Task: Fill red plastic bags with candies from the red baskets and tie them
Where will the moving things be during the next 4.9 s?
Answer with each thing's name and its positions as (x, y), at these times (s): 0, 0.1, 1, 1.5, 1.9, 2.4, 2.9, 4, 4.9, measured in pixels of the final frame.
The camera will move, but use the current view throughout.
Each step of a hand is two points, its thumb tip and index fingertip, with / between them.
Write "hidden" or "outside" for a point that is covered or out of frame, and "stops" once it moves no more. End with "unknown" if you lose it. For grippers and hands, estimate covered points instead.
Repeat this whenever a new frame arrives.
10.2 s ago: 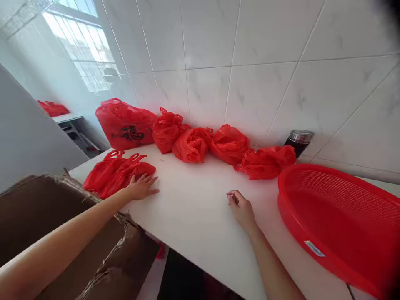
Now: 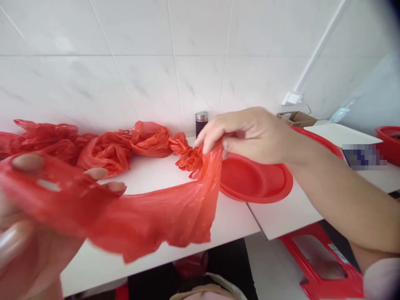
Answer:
red plastic bag: (150, 217) (159, 204) (149, 208) (175, 203) (159, 212) (156, 210) (164, 206) (166, 205) (166, 202)
right hand: (222, 143)/(206, 157) (210, 142)/(200, 155) (159, 191)/(166, 189) (165, 164)/(159, 167) (169, 166)/(172, 172) (164, 183)/(165, 185) (178, 176)/(179, 175) (172, 186)/(167, 181) (179, 170)/(175, 166)

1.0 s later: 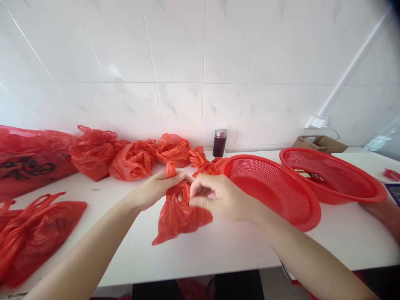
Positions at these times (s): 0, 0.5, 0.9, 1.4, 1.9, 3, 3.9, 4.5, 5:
red plastic bag: (180, 212) (196, 213) (180, 219) (172, 217) (178, 215) (182, 214) (182, 211) (184, 209) (181, 216)
left hand: (188, 176)/(193, 190) (178, 184)/(186, 179) (169, 195)/(174, 188) (156, 207)/(160, 206) (158, 215)/(164, 206) (168, 197)/(171, 192) (170, 199)/(174, 197) (175, 190)/(176, 188) (167, 202)/(170, 203)
right hand: (191, 198)/(196, 197) (191, 175)/(184, 176) (193, 177)/(194, 182) (182, 192)/(183, 195) (195, 187)/(195, 187) (189, 196)/(185, 190) (197, 181)/(193, 177) (193, 192)/(188, 187) (191, 192)/(187, 190)

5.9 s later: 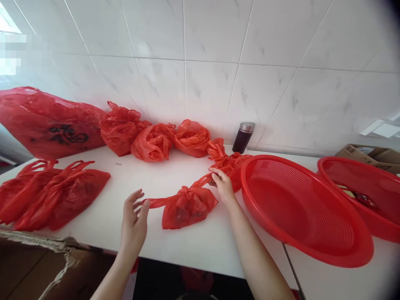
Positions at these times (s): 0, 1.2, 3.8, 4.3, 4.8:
red plastic bag: (188, 208) (143, 180) hidden hidden hidden
red plastic bag: hidden hidden hidden (194, 198) (214, 221)
red plastic colander basket: (364, 196) hidden (276, 218) (276, 186) (274, 184)
handful of red and gold candies: (351, 194) hidden (245, 188) (264, 179) (260, 179)
few small wrapped candies: hidden hidden (278, 214) (277, 197) (272, 195)
left hand: (151, 199)/(146, 190) (140, 168)/(140, 168) unknown
right hand: (212, 173)/(210, 169) (206, 182)/(204, 182) (382, 275)/(378, 259) (294, 227)/(302, 221) (226, 239)/(220, 230)

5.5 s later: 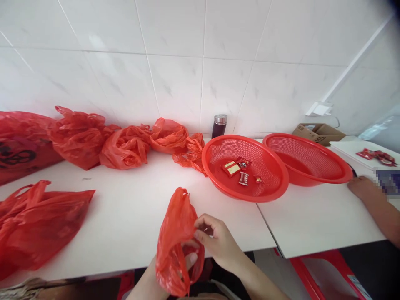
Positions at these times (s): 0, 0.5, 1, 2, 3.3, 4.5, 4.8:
red plastic bag: (178, 242) (176, 237) (185, 229) (187, 234) (208, 242) (211, 223) (211, 223)
handful of red and gold candies: (234, 167) (234, 167) (234, 167) (234, 167) (237, 165) (230, 166) (221, 171)
left hand: (200, 255)/(200, 249) (177, 216)/(168, 206) unknown
right hand: (193, 232)/(193, 235) (194, 241)/(193, 241) (232, 203)/(234, 202) (227, 225)/(213, 211) (238, 179)/(229, 160) (227, 174)/(223, 163) (223, 188)/(211, 171)

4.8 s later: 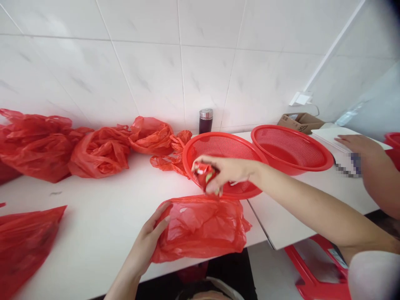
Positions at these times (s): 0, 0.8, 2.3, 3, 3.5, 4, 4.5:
red plastic bag: (200, 228) (198, 226) (127, 267) (121, 272) (149, 230) (167, 218) (136, 245)
handful of red and gold candies: (205, 174) (196, 219) (154, 254) hidden hidden hidden hidden
left hand: (168, 213)/(171, 202) (165, 230)/(153, 207) (46, 241)/(45, 214) unknown
right hand: (208, 193)/(195, 174) (224, 176)/(227, 161) (226, 190)/(211, 203) (177, 156)/(147, 172) (152, 202)/(160, 198) (155, 177)/(146, 172) (193, 195)/(198, 209)

